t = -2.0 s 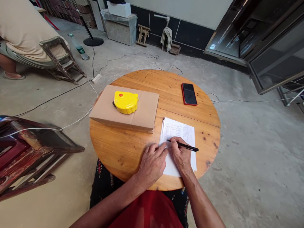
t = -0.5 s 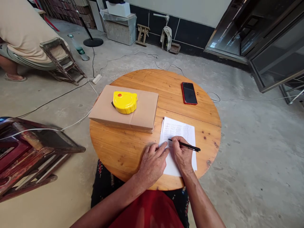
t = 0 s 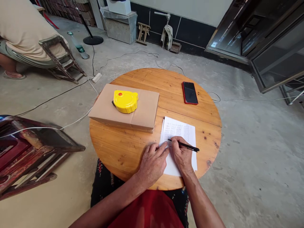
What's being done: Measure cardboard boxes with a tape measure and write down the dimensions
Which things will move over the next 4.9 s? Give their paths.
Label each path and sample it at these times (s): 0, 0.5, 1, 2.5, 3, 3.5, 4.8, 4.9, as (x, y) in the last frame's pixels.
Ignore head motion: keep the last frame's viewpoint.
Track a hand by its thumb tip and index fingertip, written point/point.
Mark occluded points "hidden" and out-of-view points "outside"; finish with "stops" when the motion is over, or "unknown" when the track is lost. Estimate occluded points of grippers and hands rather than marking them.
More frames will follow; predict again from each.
black pen: (184, 145) (184, 145) (189, 144) (180, 127) stops
yellow tape measure: (125, 101) (125, 101) (125, 101) (125, 101) (125, 101) (125, 101) (183, 209) (164, 224)
brown cardboard box: (125, 110) (125, 110) (125, 110) (125, 110) (125, 110) (130, 112) (127, 143) (127, 143)
left hand: (163, 157)/(170, 150) (163, 157)/(170, 149) (163, 156)/(170, 149) (158, 156)/(166, 153) (144, 162)/(155, 159) (95, 107)/(94, 101) (116, 206)/(122, 193) (139, 224)/(136, 211)
right hand: (173, 139)/(171, 141) (174, 139)/(171, 141) (178, 137)/(175, 141) (173, 145)/(173, 135) (169, 136)/(170, 125) (121, 112)/(126, 90) outside/(171, 180) outside/(158, 191)

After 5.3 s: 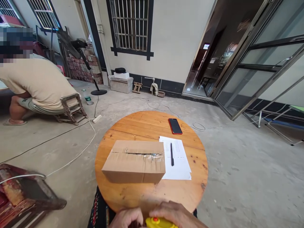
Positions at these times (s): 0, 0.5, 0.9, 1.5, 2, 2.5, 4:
yellow tape measure: (171, 201) (176, 179) (180, 165) (205, 207) (202, 201) (201, 161) (191, 154)

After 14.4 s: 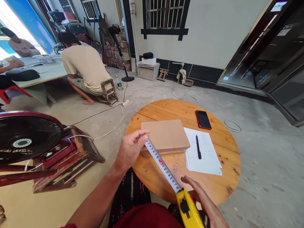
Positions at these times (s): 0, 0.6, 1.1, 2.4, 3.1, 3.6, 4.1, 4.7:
black pen: (198, 147) (198, 147) hidden (216, 147) (209, 166) (227, 183) (228, 177) (215, 163)
yellow tape measure: (190, 210) (176, 156) (152, 118) stops
white paper sheets: (202, 151) (202, 151) (202, 151) (201, 151) (194, 165) stops
left hand: (148, 136)/(150, 134) (148, 163)/(149, 147) (146, 158)/(140, 145) (184, 177)/(192, 167) (178, 185)/(184, 179) (175, 183)/(182, 182) (179, 175)/(185, 173) (183, 174)/(189, 173)
right hand: (183, 222)/(184, 177) (170, 163)/(171, 140) (169, 135)/(172, 124) (217, 157)/(214, 158) (212, 177)/(210, 182) (239, 190)/(226, 179) (243, 179)/(229, 170) (206, 156)/(203, 158)

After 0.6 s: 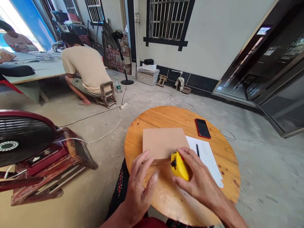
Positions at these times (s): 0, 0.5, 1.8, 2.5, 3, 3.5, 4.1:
black pen: (198, 152) hidden (217, 158) (211, 178) (232, 197) (233, 191) (218, 175)
yellow tape measure: (180, 167) (155, 125) stops
white paper sheets: (207, 160) (207, 160) (202, 161) (195, 176) stops
left hand: (152, 175)/(154, 158) (147, 167)/(141, 153) (186, 189)/(194, 178) (179, 199)/(186, 191) (177, 196)/(184, 195) (181, 187)/(188, 185) (185, 186)/(190, 185)
right hand: (174, 175)/(175, 150) (174, 145)/(176, 133) (218, 168)/(214, 169) (214, 190)/(213, 195) (245, 206)/(230, 193) (248, 195)/(233, 184) (208, 167)/(205, 169)

